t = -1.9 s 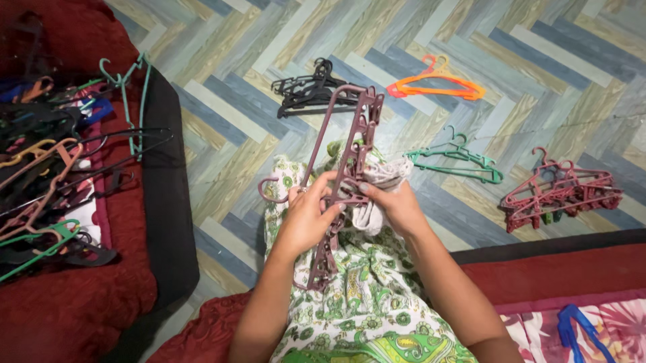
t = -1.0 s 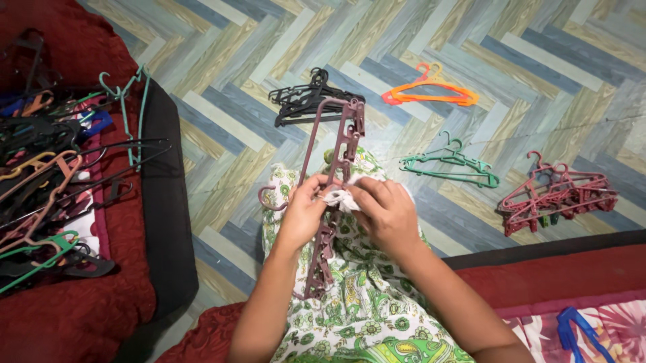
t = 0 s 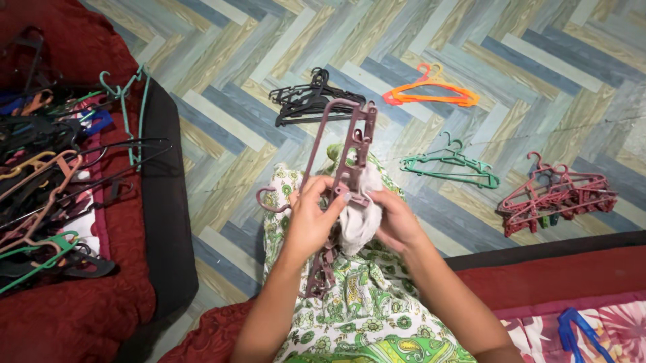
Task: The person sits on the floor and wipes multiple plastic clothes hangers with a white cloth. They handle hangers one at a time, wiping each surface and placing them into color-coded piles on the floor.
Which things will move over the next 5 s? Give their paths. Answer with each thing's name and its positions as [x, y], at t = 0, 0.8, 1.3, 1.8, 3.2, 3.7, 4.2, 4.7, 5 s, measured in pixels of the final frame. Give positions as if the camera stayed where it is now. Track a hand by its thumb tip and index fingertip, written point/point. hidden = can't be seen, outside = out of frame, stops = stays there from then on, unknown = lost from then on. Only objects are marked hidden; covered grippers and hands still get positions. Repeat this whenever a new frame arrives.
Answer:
mauve hanger with clips: [328, 192] [343, 195] [326, 192] [330, 190] [329, 189] [327, 193] [331, 201] stops
white cloth: [359, 217] [367, 228] [367, 217] [352, 200] [365, 216] [384, 206] [384, 214] [386, 208] [372, 188]
left hand: [346, 197]/[341, 187] [356, 206]/[355, 199] [338, 196]/[340, 192] [332, 208]/[341, 183] [343, 190]/[342, 187] [343, 188]/[310, 158] [352, 190]/[329, 133] [351, 172]/[356, 164] [350, 166]/[355, 168]
right hand: [372, 193]/[356, 184] [360, 189]/[355, 182] [373, 197]/[365, 187] [369, 215]/[354, 192] [357, 186]/[351, 181] [369, 188]/[370, 180] [367, 194]/[368, 185] [370, 188]/[375, 179] [367, 192]/[374, 174]

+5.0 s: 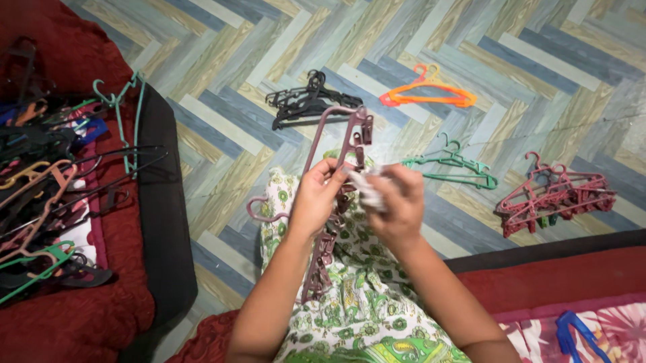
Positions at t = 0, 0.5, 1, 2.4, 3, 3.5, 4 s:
mauve hanger with clips: [327, 204] [322, 200] [318, 199] [330, 216] [301, 204] stops
white cloth: [368, 190] [353, 181] [353, 184] [355, 200] [365, 217] [367, 214] [370, 195]
left hand: [346, 168]/[352, 170] [337, 158]/[344, 162] [327, 154]/[332, 157] [333, 171]/[347, 174] [343, 190]/[343, 171] [352, 200]/[351, 176] [349, 179]/[349, 171]
right hand: [363, 194]/[369, 176] [363, 192]/[348, 170] [368, 198]/[351, 177] [359, 203]/[356, 197] [359, 183]/[368, 160] [355, 194]/[363, 170] [371, 202]/[365, 179]

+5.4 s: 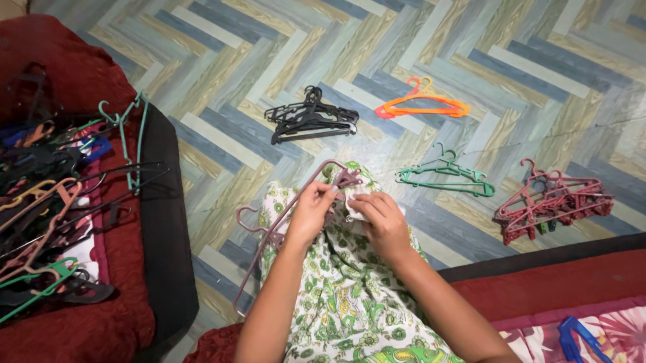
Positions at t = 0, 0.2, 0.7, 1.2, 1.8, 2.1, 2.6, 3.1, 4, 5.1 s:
mauve hanger with clips: [288, 224] [288, 223] [286, 223] [285, 223] [284, 225] [284, 229] [288, 235] [289, 230] [288, 235] [287, 242]
white cloth: [354, 206] [349, 201] [346, 235] [350, 239] [361, 237] [364, 228] [370, 228] [363, 230] [372, 231] [371, 261]
left hand: [333, 191]/[333, 190] [336, 189]/[335, 187] [344, 196]/[343, 190] [345, 198]/[341, 192] [339, 198]/[335, 192] [348, 199]/[344, 179] [353, 192]/[348, 186] [345, 178]/[356, 177] [346, 189]/[357, 187] [352, 199]/[354, 192]
right hand: [357, 218]/[350, 200] [356, 219]/[347, 204] [359, 199]/[352, 193] [360, 202]/[354, 196] [358, 204]/[354, 191] [361, 193]/[360, 172] [361, 207]/[361, 187] [361, 197]/[357, 194] [365, 206]/[364, 203] [364, 196]/[351, 219]

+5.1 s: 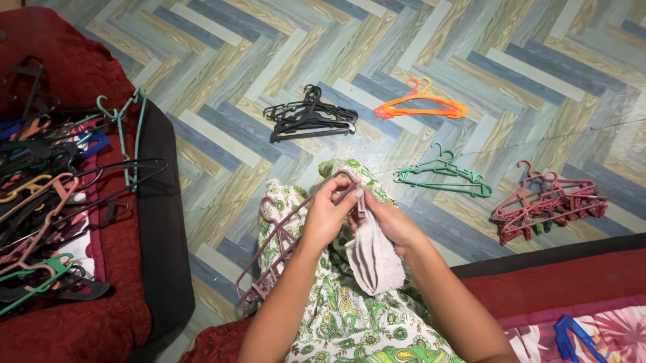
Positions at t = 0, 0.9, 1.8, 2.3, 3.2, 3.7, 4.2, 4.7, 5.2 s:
mauve hanger with clips: [290, 237] [286, 230] [290, 224] [288, 228] [288, 224] [289, 223] [282, 178] [319, 170] [376, 198]
white cloth: [373, 257] [359, 200] [356, 234] [360, 233] [367, 244] [369, 242] [393, 225] [394, 214] [460, 218]
left hand: [356, 194]/[357, 188] [345, 195]/[352, 183] [357, 187]/[359, 186] [363, 196]/[359, 198] [363, 197]/[361, 191] [366, 200]/[364, 198] [376, 247]/[379, 249] [385, 248]/[386, 249] [325, 181]/[318, 163]
right hand: [367, 192]/[354, 215] [367, 208]/[360, 191] [369, 198]/[364, 189] [371, 196]/[362, 190] [366, 206]/[355, 207] [371, 197]/[359, 199] [360, 215]/[350, 200] [384, 217]/[384, 203] [467, 227]/[447, 205]

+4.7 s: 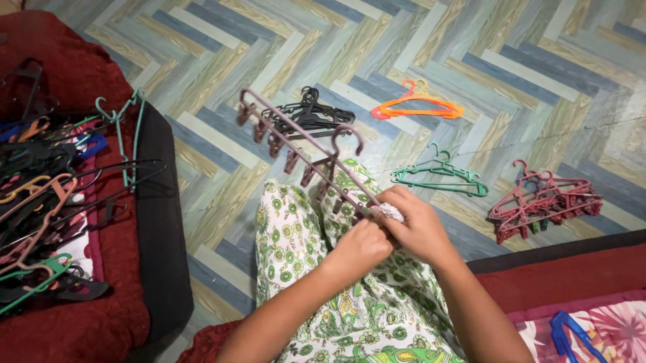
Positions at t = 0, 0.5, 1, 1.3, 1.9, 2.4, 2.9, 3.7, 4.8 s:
mauve hanger with clips: [315, 169] [371, 197] [410, 115] [489, 111] [501, 187] [485, 180] [559, 174] [570, 215] [505, 227]
white cloth: [390, 213] [455, 216] [410, 256] [438, 235] [562, 263] [576, 252] [442, 268] [490, 241] [374, 196]
left hand: [381, 247]/[382, 248] [320, 180]/[313, 162] [348, 174]/[355, 179] [441, 195]/[450, 187] [497, 196]/[488, 183] [456, 157]/[446, 153] [521, 207]/[506, 217] [495, 220]/[502, 211] [373, 183]/[367, 173]
right hand: [379, 216]/[379, 202] [462, 225]/[442, 204] [423, 221]/[425, 208] [425, 230]/[448, 209] [588, 262]/[592, 255] [623, 248]/[633, 244] [467, 247]/[476, 235] [513, 231]/[521, 232] [382, 187]/[386, 168]

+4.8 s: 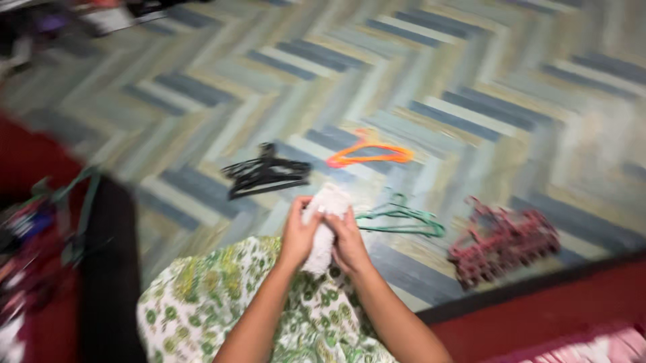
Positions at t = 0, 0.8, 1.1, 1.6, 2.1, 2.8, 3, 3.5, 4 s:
white cloth: [325, 224] [153, 296] [125, 292] [99, 309] [73, 330] [185, 277] [222, 263] [250, 263] [274, 232]
green plastic hanger: outside outside outside outside outside [114, 307] [189, 279] [209, 280] [208, 282]
left hand: [322, 212]/[316, 202] [136, 310]/[151, 286] [92, 312]/[80, 308] outside outside [83, 300]/[63, 293] [188, 262]/[183, 265] [197, 267]/[197, 267] [202, 269]/[202, 270]
right hand: [328, 215]/[333, 195] [160, 275]/[155, 278] [125, 290]/[124, 288] [97, 307]/[93, 295] [73, 334]/[66, 327] [204, 277]/[180, 273] [229, 287]/[225, 254] [244, 271]/[251, 254] [286, 219]/[290, 227]

